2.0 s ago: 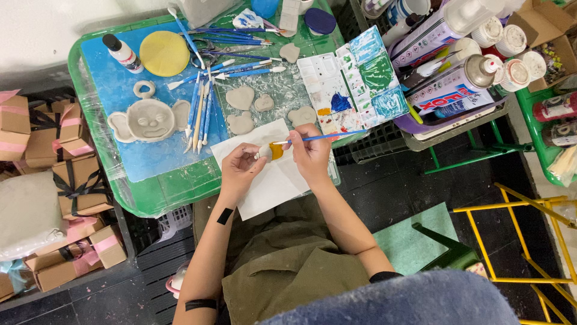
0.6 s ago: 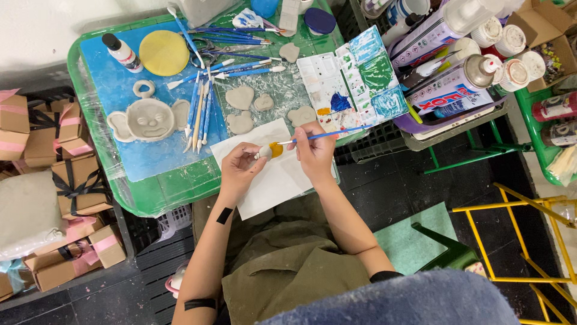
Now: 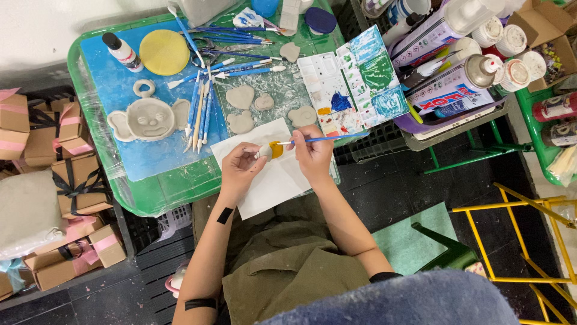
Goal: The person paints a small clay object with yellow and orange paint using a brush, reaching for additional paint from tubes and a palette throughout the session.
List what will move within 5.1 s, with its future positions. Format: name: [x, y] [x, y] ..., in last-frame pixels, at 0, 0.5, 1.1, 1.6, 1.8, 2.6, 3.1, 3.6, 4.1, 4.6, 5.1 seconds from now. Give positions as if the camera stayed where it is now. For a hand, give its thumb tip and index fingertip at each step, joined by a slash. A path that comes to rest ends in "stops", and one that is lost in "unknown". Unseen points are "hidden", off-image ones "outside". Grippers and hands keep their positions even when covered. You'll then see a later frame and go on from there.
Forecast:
small clay piece partly painted yellow: [270, 151] [267, 149] [261, 146] [252, 143] [251, 141] [253, 142] [253, 144] [252, 146] [256, 149] stops
blue-handled paintbrush: [323, 139] [329, 153] [323, 163] [311, 164] [309, 165] [310, 163] [310, 151] [315, 147] [315, 144] [327, 142] [317, 166]
left hand: [265, 160]/[261, 150] [260, 155]/[256, 148] [253, 152]/[251, 144] [245, 148]/[244, 142] [244, 147]/[242, 141] [246, 149]/[240, 148] [247, 150]/[241, 148] [244, 150]/[244, 144] stops
right hand: [295, 132]/[295, 138] [310, 139]/[308, 140] [302, 150]/[296, 151] [289, 155]/[290, 151] [284, 154]/[287, 150] [283, 154]/[285, 152] [283, 148]/[287, 151] [288, 147]/[291, 150] [286, 147]/[288, 148] [295, 142]/[295, 141] [288, 159]/[290, 158]

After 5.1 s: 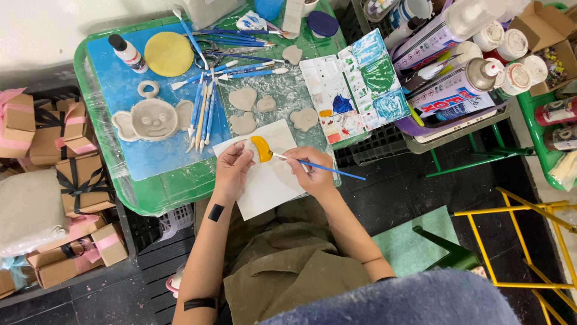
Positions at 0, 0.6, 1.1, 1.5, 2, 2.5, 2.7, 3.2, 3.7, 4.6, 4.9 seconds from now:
small clay piece partly painted yellow: [259, 149] [254, 147] [249, 146] [251, 145] [253, 146] [255, 147] [256, 147] [256, 147] [259, 148] [271, 148] [276, 151]
blue-handled paintbrush: [317, 166] [323, 162] [308, 148] [305, 150] [311, 160] [306, 154] [306, 154] [312, 162] [309, 157] [323, 152] [320, 149]
left hand: [247, 153]/[247, 144] [245, 149]/[248, 141] [242, 146]/[249, 137] [243, 146]/[249, 137] [244, 146]/[250, 137] [245, 147]/[251, 138] [245, 148]/[250, 138] [246, 148]/[249, 139] [248, 149]/[251, 141] [263, 153]/[260, 145] [268, 156]/[265, 147]
right hand: [289, 159]/[290, 158] [299, 155]/[300, 153] [288, 144]/[288, 143] [283, 143]/[280, 143] [290, 153]/[285, 156] [289, 147]/[283, 144] [288, 148]/[282, 146] [292, 155]/[288, 157] [288, 147]/[284, 147] [303, 150]/[300, 155] [301, 148]/[297, 151]

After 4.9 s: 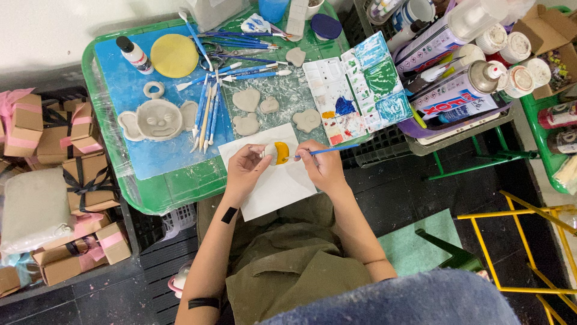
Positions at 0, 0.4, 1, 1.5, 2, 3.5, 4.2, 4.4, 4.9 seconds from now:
small clay piece partly painted yellow: [277, 153] [277, 155] [279, 157] [279, 156] [279, 156] [253, 142] stops
blue-handled paintbrush: [321, 152] [320, 151] [317, 148] [315, 141] [330, 134] [306, 171] [357, 145] [366, 119] [361, 121]
left hand: [269, 158]/[266, 149] [270, 160]/[267, 151] [272, 162]/[270, 153] [273, 164]/[271, 153] [272, 164]/[271, 153] [246, 147]/[242, 137] stops
right hand: [302, 150]/[298, 153] [300, 149]/[298, 153] [296, 144]/[295, 146] [295, 141]/[294, 147] [311, 132]/[305, 141] [277, 161]/[282, 159] [334, 129]/[331, 130] [355, 113]/[355, 115] [350, 115]/[349, 116]

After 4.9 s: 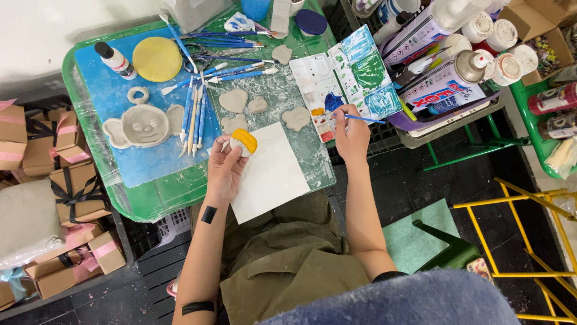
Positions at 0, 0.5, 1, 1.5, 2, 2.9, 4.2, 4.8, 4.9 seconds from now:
small clay piece partly painted yellow: [243, 143] [243, 142] [243, 142] [243, 143] [249, 144] [250, 145] [253, 146] stops
blue-handled paintbrush: [352, 117] [358, 119] [358, 122] [312, 156] [308, 159] [305, 167] [309, 166] [303, 163] [301, 163]
left hand: [235, 147]/[230, 138] [236, 147]/[230, 138] [235, 147]/[230, 138] [237, 148]/[230, 139] [244, 153]/[235, 140] [246, 153]/[237, 141] [251, 153]/[240, 142] stops
right hand: [340, 111]/[339, 113] [346, 112]/[342, 113] [343, 115]/[339, 115] [288, 153]/[291, 151] [280, 155]/[286, 154] [278, 155]/[279, 154] [283, 152]/[284, 152] [274, 150]/[276, 151] [273, 150]/[275, 151]

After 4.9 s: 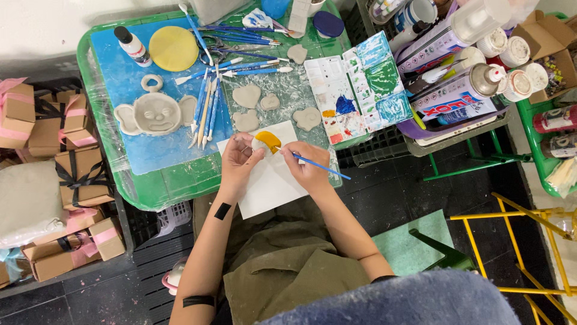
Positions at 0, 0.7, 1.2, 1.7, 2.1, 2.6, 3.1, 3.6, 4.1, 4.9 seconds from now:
blue-handled paintbrush: [312, 163] [314, 151] [315, 152] [310, 149] [309, 147] [310, 145] [335, 146] [321, 162] stops
left hand: [263, 152]/[254, 139] [264, 153]/[256, 139] [264, 153]/[256, 138] [264, 154]/[257, 140] [265, 155]/[258, 140] [265, 154]/[259, 139] [264, 153]/[258, 139] [251, 145]/[248, 138] [251, 145]/[247, 137] [257, 149]/[249, 138]
right hand: [285, 148]/[286, 150] [283, 145]/[289, 146] [287, 145]/[290, 145] [279, 146]/[286, 145] [277, 144]/[284, 143] [276, 142]/[282, 140] [313, 134]/[312, 134] [295, 155]/[299, 154] [286, 154]/[291, 153] [288, 155]/[292, 155]

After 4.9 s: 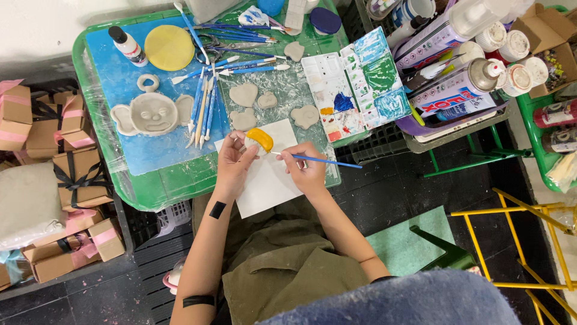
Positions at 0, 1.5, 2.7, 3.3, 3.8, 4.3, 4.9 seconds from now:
blue-handled paintbrush: [316, 159] [353, 111] [325, 135] [323, 142] [326, 140] [318, 150] [318, 149]
right hand: [285, 154]/[290, 153] [330, 113]/[336, 115] [298, 134]/[296, 135] [290, 144]/[288, 145] [294, 139]/[292, 139] [285, 146]/[286, 145] [289, 141]/[289, 140]

